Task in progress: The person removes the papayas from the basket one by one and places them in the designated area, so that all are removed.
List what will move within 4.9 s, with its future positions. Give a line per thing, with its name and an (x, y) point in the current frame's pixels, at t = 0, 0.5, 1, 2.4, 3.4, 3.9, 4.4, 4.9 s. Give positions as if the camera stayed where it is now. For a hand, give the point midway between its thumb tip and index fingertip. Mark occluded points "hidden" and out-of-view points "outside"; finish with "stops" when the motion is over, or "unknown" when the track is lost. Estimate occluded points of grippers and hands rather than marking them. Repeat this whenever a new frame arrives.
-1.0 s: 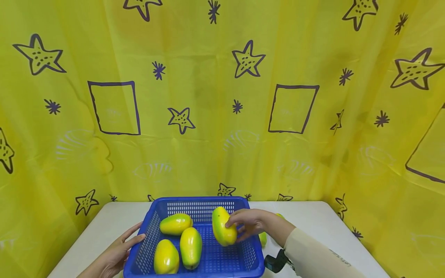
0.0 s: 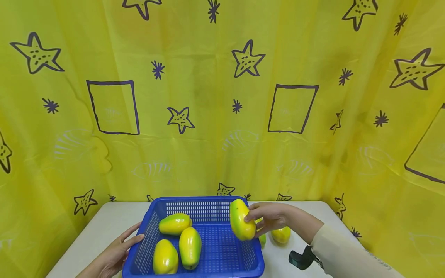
yellow-green papaya: (242, 220) (258, 215) (272, 211) (303, 223) (302, 227) (301, 227) (297, 227) (297, 227)
right hand: (248, 218) (264, 214) (280, 210) (313, 223) (311, 226) (309, 224) (308, 212) (280, 197)

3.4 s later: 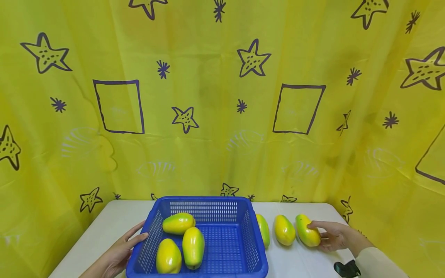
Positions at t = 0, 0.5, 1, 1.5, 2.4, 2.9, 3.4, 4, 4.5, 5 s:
right hand: (316, 229) (314, 227) (313, 214) (285, 199) (227, 210) (214, 221) (206, 227) (204, 232) (201, 237) (199, 240)

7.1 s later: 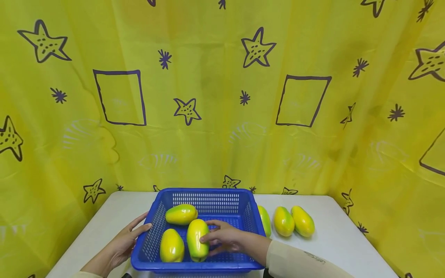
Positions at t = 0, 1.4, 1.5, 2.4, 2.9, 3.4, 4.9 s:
yellow-green papaya: (198, 240) (219, 235) (220, 235) (235, 234) (245, 231) (258, 231) (281, 247)
right hand: (205, 233) (228, 228) (229, 228) (244, 225) (255, 222) (270, 223) (293, 240)

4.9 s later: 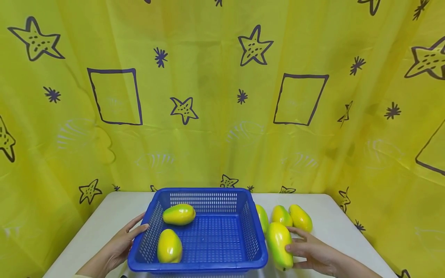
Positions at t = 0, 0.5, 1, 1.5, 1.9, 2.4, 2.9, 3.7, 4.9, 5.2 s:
yellow-green papaya: (280, 246) (278, 253) (279, 257) (278, 258) (277, 259) (277, 259) (275, 254) stops
right hand: (291, 239) (288, 247) (286, 253) (285, 253) (285, 253) (287, 251) (287, 224) (208, 201) (174, 229) (171, 235)

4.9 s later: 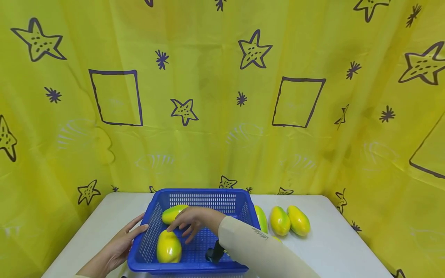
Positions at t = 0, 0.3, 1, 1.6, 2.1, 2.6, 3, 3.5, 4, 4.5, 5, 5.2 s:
yellow-green papaya: (169, 247) (169, 247) (168, 248) (168, 248) (169, 248) (170, 245) (174, 243) (184, 240) (189, 236) (194, 238) (207, 238) (210, 239)
right hand: (173, 229) (171, 235) (168, 240) (168, 244) (169, 243) (171, 238) (175, 235) (186, 232) (195, 224) (201, 224) (214, 225) (218, 226)

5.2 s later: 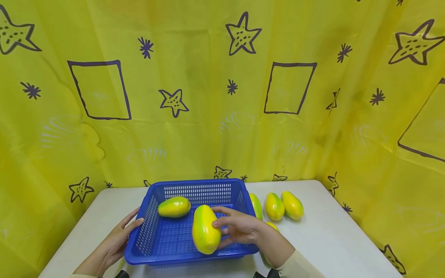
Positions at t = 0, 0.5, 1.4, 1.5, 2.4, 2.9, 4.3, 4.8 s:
yellow-green papaya: (207, 229) (214, 231) (236, 230) (238, 229) (272, 225) (290, 226) (296, 242) (295, 243)
right hand: (213, 217) (222, 218) (244, 216) (246, 216) (280, 212) (299, 217) (303, 235) (301, 234)

